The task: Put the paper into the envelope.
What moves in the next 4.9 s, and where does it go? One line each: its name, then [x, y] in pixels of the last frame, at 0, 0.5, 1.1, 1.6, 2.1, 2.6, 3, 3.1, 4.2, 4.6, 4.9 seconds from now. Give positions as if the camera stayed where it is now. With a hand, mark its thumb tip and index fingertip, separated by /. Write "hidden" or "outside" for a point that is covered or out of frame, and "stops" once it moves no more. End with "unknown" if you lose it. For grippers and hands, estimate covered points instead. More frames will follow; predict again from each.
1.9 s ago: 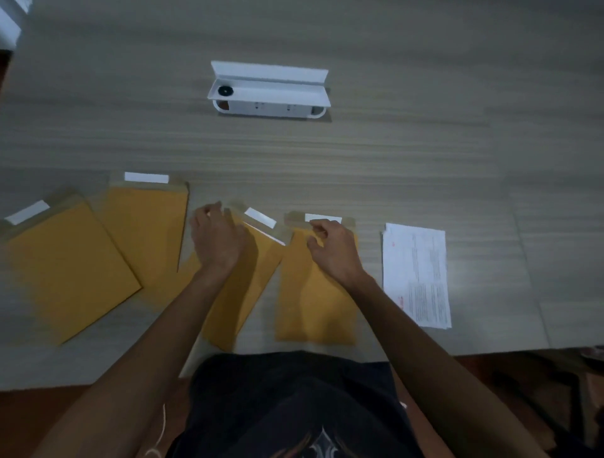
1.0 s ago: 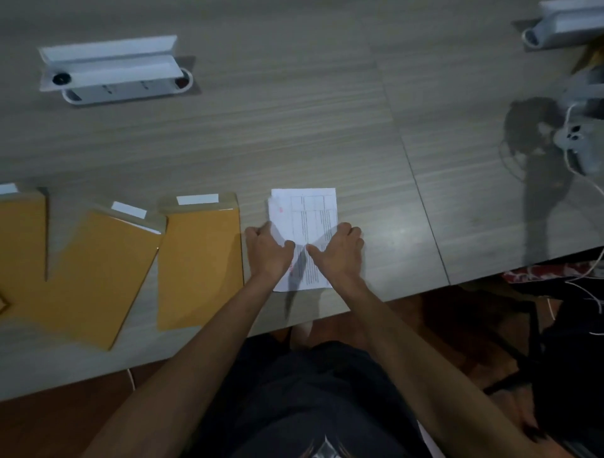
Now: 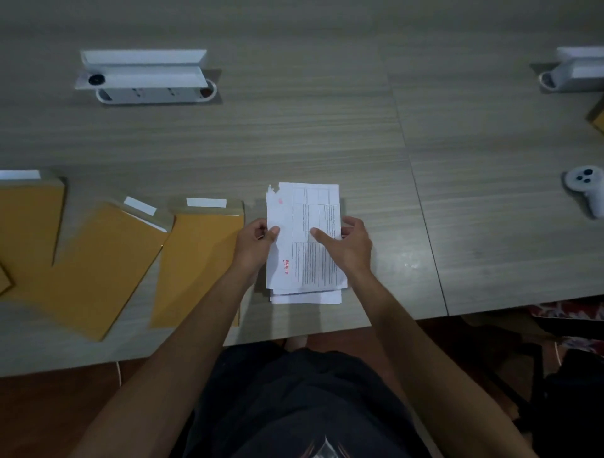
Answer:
printed paper sheets with torn corner: [305, 237] [205, 222] [26, 227] [42, 197] [39, 213] [48, 224] [7, 213] [4, 208] [9, 207] [44, 193] [37, 206]
yellow envelope: [26, 232] [26, 232] [26, 232] [16, 224] [16, 255] outside stops
left hand: [277, 229]/[279, 229] [195, 231]/[188, 222] [31, 247]/[17, 234] outside [1, 267]/outside [22, 235]/[19, 223] outside outside outside [34, 244]/[17, 245] [41, 248]/[17, 246]
right hand: [315, 229]/[343, 219] [217, 219]/[225, 210] [43, 230]/[49, 216] [61, 216]/[74, 206] [61, 215]/[66, 197] [69, 221]/[67, 189] [31, 194]/[29, 165] [26, 197]/[26, 169] [27, 211]/[39, 205] [64, 196]/[80, 184] [59, 198]/[68, 189]

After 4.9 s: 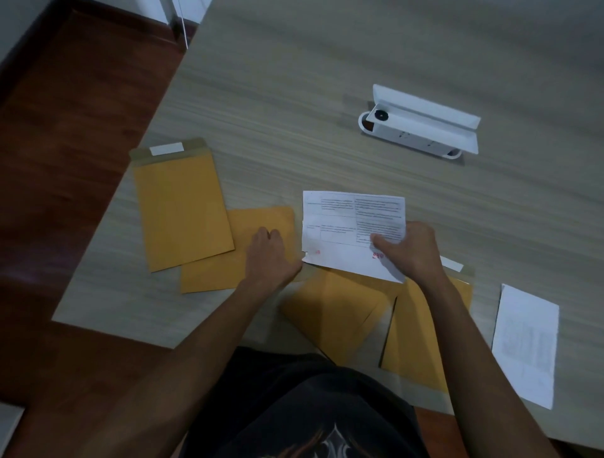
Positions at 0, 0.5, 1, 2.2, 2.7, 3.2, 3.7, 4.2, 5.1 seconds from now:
printed paper sheets with torn corner: [353, 233] [343, 237] [344, 232] [333, 232] [335, 234] [341, 235] [337, 239] [328, 239] [328, 243]
left hand: [305, 258]/[280, 246] [301, 257]/[280, 248] [301, 258]/[280, 248] [300, 264]/[279, 248] [303, 271]/[279, 241] [303, 272]/[280, 246] [292, 265]/[277, 257] [294, 264]/[283, 252] [288, 264]/[284, 254]
right hand: [378, 235]/[379, 226] [366, 236]/[364, 226] [365, 230]/[362, 221] [349, 226]/[351, 229] [354, 232]/[358, 234] [362, 233]/[362, 231] [360, 239]/[357, 231] [344, 235]/[343, 230] [342, 244]/[341, 236]

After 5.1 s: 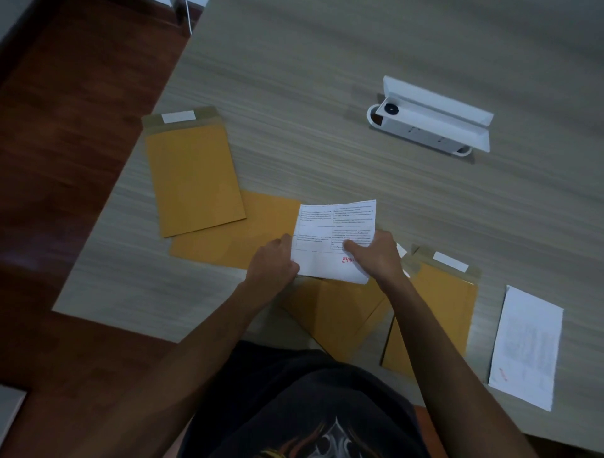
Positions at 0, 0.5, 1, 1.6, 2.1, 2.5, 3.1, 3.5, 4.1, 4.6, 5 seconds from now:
printed paper sheets with torn corner: [333, 240] [334, 238] [332, 241] [329, 239] [333, 229] [338, 234] [340, 239] [341, 240] [341, 244] [341, 248] [347, 250]
yellow envelope: [243, 233] [241, 231] [240, 228] [233, 231] [237, 232] [255, 235] [264, 239] [265, 240] [267, 249] [271, 254] [276, 254]
left hand: [291, 260]/[287, 249] [290, 266]/[277, 251] [281, 270]/[269, 250] [279, 257]/[275, 240] [290, 250]/[291, 237] [305, 258]/[307, 250] [299, 280]/[297, 196] [296, 281]/[303, 198] [303, 288]/[311, 207] [309, 291]/[318, 210] [312, 294]/[321, 210]

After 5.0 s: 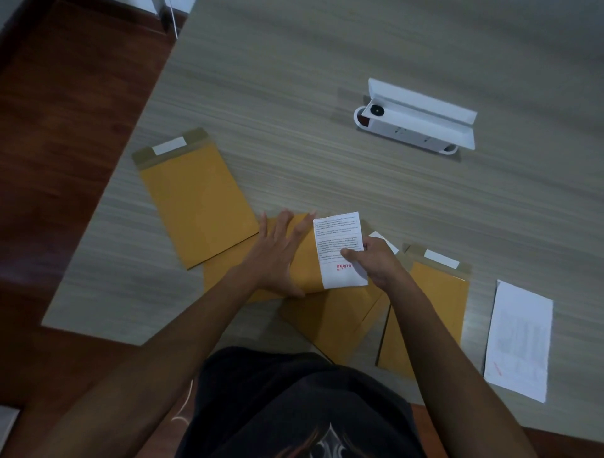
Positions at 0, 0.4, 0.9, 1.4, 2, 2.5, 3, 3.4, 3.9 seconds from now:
left hand: [305, 297]/[310, 213] [302, 296]/[313, 218] [307, 297]/[313, 215] [321, 291]/[315, 209] [322, 290]/[318, 206] [381, 270]/[380, 245] [504, 332]/[488, 305] [526, 334]/[502, 322] [523, 337]/[509, 328]
right hand: [341, 253]/[340, 244] [339, 256]/[336, 247] [338, 251]/[335, 242] [341, 238]/[336, 235] [331, 235]/[323, 248] [439, 267]/[431, 263] [534, 349]/[548, 348] [543, 346]/[539, 350] [526, 345]/[539, 344]

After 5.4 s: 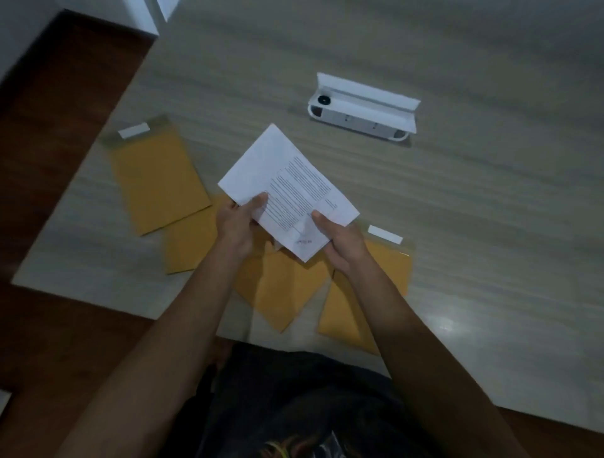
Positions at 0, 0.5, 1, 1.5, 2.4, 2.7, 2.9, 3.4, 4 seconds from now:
printed white paper sheets: [288, 192] [244, 201] [246, 212] [267, 160] [257, 174] [236, 188] [222, 200] [211, 205] [202, 204]
yellow envelope: [158, 176] [158, 176] [158, 176] [158, 176] [146, 224] [150, 220] stops
left hand: [268, 198]/[260, 193] [226, 209]/[218, 193] [221, 219]/[212, 206] [170, 165]/[183, 166] [174, 211]/[173, 195] [181, 236]/[181, 198] [185, 242]/[182, 194] [177, 241]/[181, 191] [187, 235]/[179, 187]
right hand: [308, 215]/[312, 204] [267, 207]/[273, 200] [273, 218]/[282, 221] [283, 183]/[290, 179] [266, 185]/[274, 180] [249, 195]/[254, 186] [237, 202]/[238, 198] [224, 208]/[226, 211] [219, 206]/[220, 212]

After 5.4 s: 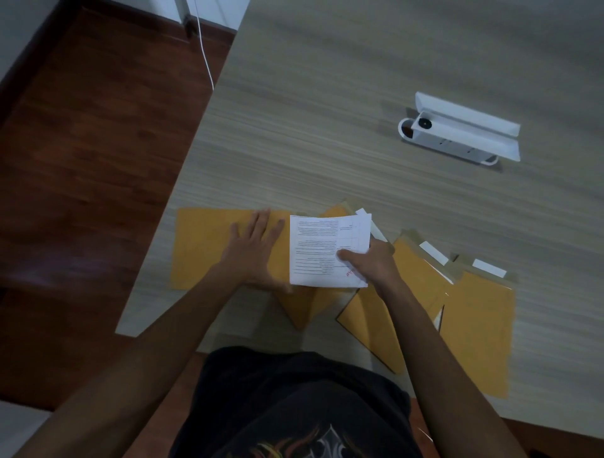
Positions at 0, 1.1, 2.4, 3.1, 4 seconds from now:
printed white paper sheets: [327, 250] [311, 249] [314, 251] [320, 250] hidden
yellow envelope: [233, 249] [226, 242] [238, 248] [250, 256] [253, 254]
left hand: [293, 287]/[278, 217] [276, 289]/[281, 209] [274, 289]/[285, 207] [289, 292]/[295, 213] [293, 290]/[297, 209]
right hand: [341, 251]/[344, 239] [333, 244]/[329, 239] [336, 248]/[333, 242] [338, 245]/[329, 242] [312, 245]/[308, 246]

